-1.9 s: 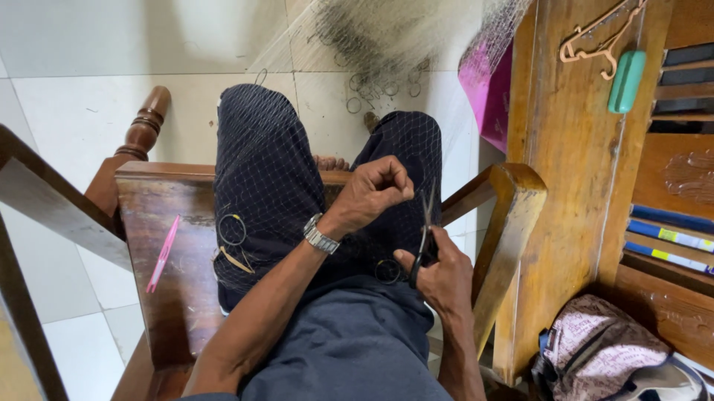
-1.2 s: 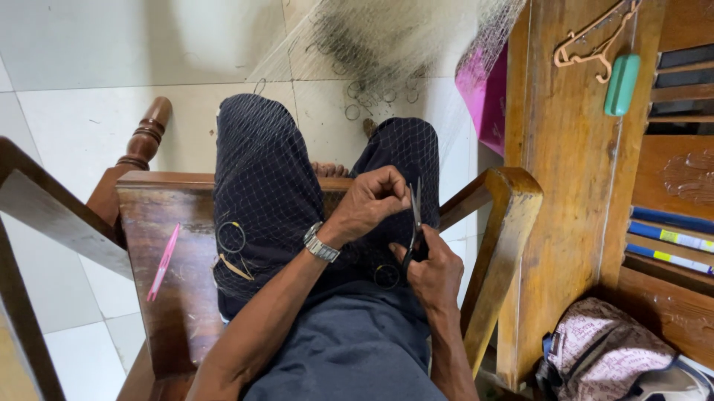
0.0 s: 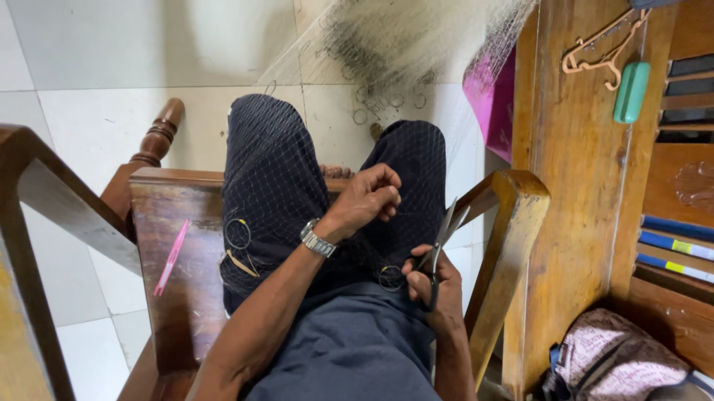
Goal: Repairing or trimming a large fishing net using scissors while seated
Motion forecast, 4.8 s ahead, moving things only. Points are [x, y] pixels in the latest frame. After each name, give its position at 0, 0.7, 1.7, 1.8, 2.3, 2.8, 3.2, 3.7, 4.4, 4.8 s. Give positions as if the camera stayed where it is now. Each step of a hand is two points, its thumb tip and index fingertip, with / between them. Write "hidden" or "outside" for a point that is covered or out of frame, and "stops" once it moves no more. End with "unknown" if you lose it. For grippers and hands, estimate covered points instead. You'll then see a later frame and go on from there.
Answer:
black-handled scissors: [437, 245] [437, 248] [425, 243] [427, 242] [428, 246] [445, 233] [443, 235] [418, 241] [405, 233] [401, 220]
left hand: [396, 192]/[401, 187] [396, 187]/[400, 189] [390, 181]/[394, 188] [391, 181]/[395, 187] [388, 177]/[392, 185] [390, 182]/[392, 187] stops
right hand: [408, 274]/[414, 253] [408, 275]/[414, 253] [397, 271]/[406, 247] [398, 272]/[407, 248] [399, 276]/[404, 249] [414, 260]/[425, 232] [411, 261]/[422, 234] [411, 273]/[397, 253] [395, 257]/[385, 245] [388, 243]/[384, 233]

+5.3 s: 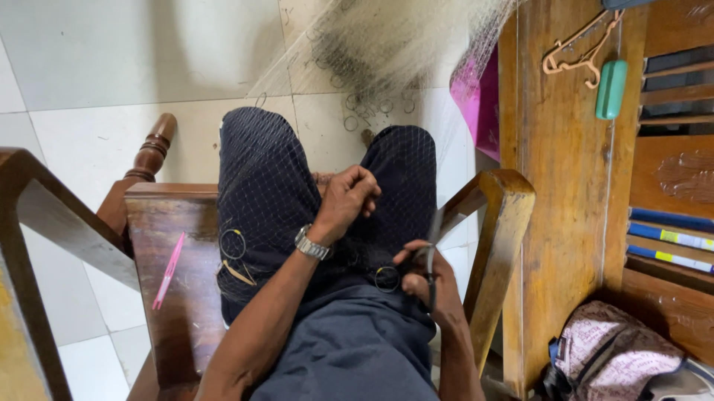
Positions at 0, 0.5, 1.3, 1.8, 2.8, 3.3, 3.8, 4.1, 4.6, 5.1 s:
black-handled scissors: [431, 252] [432, 253] [474, 270] [591, 273] [334, 263] [413, 260] [419, 248] [417, 247] [407, 242] [404, 229]
left hand: [374, 178]/[376, 188] [373, 176]/[376, 182] [373, 170]/[378, 171] [242, 181]/[228, 162] [344, 253]/[340, 248] [377, 206]/[381, 197] [402, 197]/[404, 200] [394, 196]/[398, 200] stops
right hand: [403, 277]/[407, 245] [403, 285]/[409, 253] [452, 310]/[442, 264] [545, 283]/[555, 252] [325, 297]/[327, 252] [384, 302]/[389, 265] [406, 278]/[403, 261] [413, 276]/[399, 266] [405, 270]/[394, 264] [395, 253]/[389, 246]

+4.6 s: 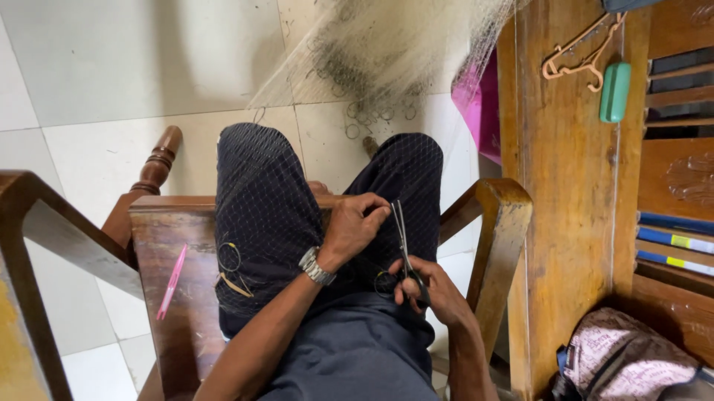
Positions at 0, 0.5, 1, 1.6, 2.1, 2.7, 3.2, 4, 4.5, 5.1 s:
black-handled scissors: [404, 253] [402, 239] [413, 251] [400, 266] [405, 273] [407, 272] [413, 271] stops
left hand: [386, 208]/[390, 209] [389, 211]/[393, 207] [382, 205]/[387, 209] [375, 210]/[383, 209] [382, 197]/[395, 196] [384, 199]/[386, 195] [388, 213]/[387, 208] [389, 208]/[390, 205] [401, 203]/[383, 224] [383, 214]/[384, 216]
right hand: [401, 281]/[392, 274] [392, 264]/[387, 256] [402, 284]/[396, 267] [374, 303]/[389, 250] [382, 309]/[393, 253] [385, 308]/[395, 254] [392, 305]/[399, 254] [388, 300]/[397, 252] [381, 305]/[395, 253] [387, 303]/[397, 253]

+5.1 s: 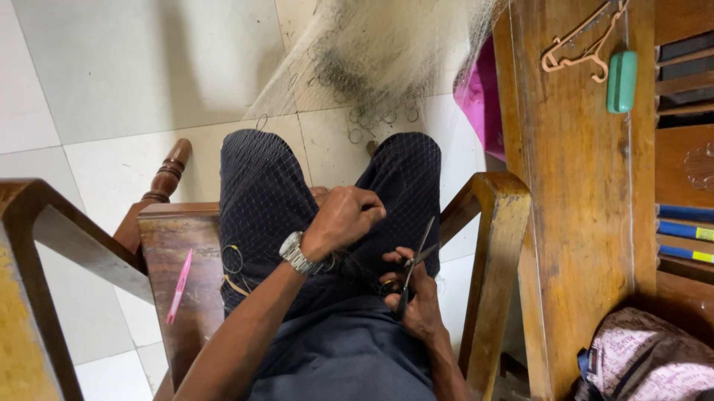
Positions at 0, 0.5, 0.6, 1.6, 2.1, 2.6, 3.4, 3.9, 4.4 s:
black-handled scissors: [413, 264] [425, 264] [428, 265] [395, 261] [390, 247] [400, 256] [426, 249] [412, 268] [436, 256]
fishing net: [386, 76] [384, 76] [384, 75] [380, 73] [380, 73] [375, 74] [369, 80] [375, 81] [368, 76]
left hand: [381, 211]/[383, 213] [379, 205]/[378, 214] [377, 205]/[376, 213] [377, 203]/[380, 206] [380, 209]/[381, 211] [373, 209]/[374, 211] [375, 200]/[375, 204] [403, 174]/[400, 185] [420, 174]/[420, 188]
right hand: [388, 299]/[398, 250] [401, 303]/[408, 250] [403, 306]/[410, 251] [406, 294]/[372, 281] [394, 273]/[371, 266] [387, 288]/[381, 273] [400, 284]/[408, 268] [420, 302]/[384, 285] [456, 296]/[410, 273]

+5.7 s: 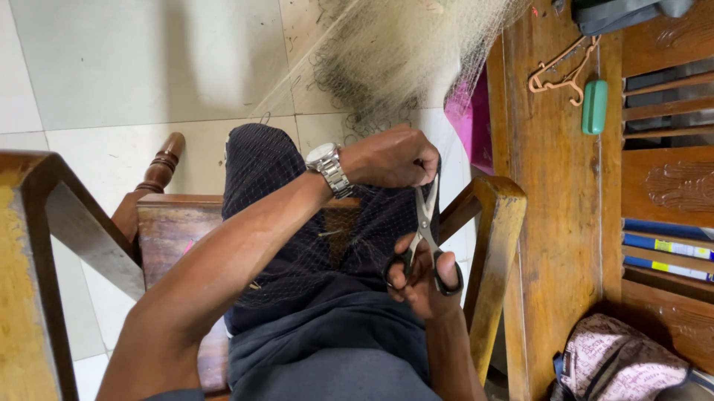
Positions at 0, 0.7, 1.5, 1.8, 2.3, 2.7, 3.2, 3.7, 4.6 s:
black-handled scissors: [424, 228] [417, 220] [488, 188] [466, 181] [470, 188] [467, 184] [465, 184] [458, 184] [459, 197]
fishing net: [387, 79] [384, 73] [382, 67] [371, 72] [364, 76] [366, 77] [373, 75] [372, 79] [346, 79]
left hand: [427, 177]/[429, 182] [427, 167]/[413, 178] [426, 185]/[427, 186] [427, 184]/[425, 187] [424, 180]/[427, 183] [411, 210]/[426, 179] [410, 188]/[415, 177] [415, 206]/[421, 188] [383, 186]/[375, 199]
right hand: [455, 258]/[400, 247] [435, 243]/[390, 235] [430, 204]/[459, 181] [425, 198]/[452, 175] [425, 202]/[454, 179] [422, 198]/[450, 175] [421, 198]/[447, 175] [415, 200]/[439, 175] [410, 215]/[438, 182]

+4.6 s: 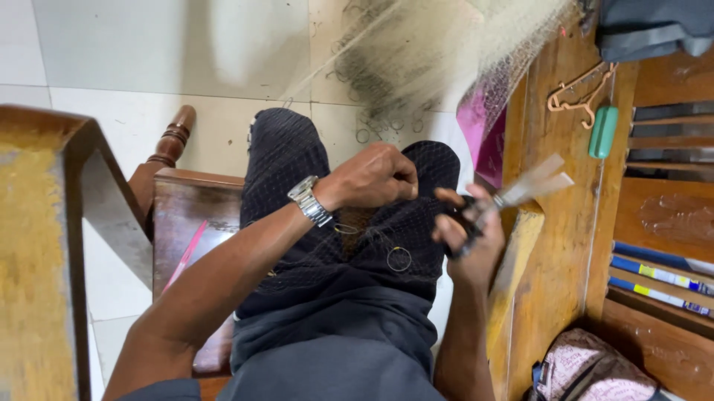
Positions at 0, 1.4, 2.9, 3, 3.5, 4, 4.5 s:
black-handled scissors: [491, 205] [407, 238] [477, 197] [474, 199] [474, 203] [484, 202] [510, 210]
fishing net: [399, 76] [401, 77] [398, 61] [398, 59] [407, 63] [422, 68] [431, 65]
left hand: [420, 187]/[411, 198] [421, 195]/[409, 203] [428, 203]/[428, 210] [431, 201]/[431, 201] [427, 200]/[423, 192] [447, 200]/[457, 195] [439, 188]/[447, 189]
right hand: [440, 217]/[470, 188] [395, 266]/[381, 249] [429, 215]/[453, 189] [429, 214]/[452, 190] [427, 219]/[451, 195] [439, 216]/[463, 192] [450, 219]/[479, 197]

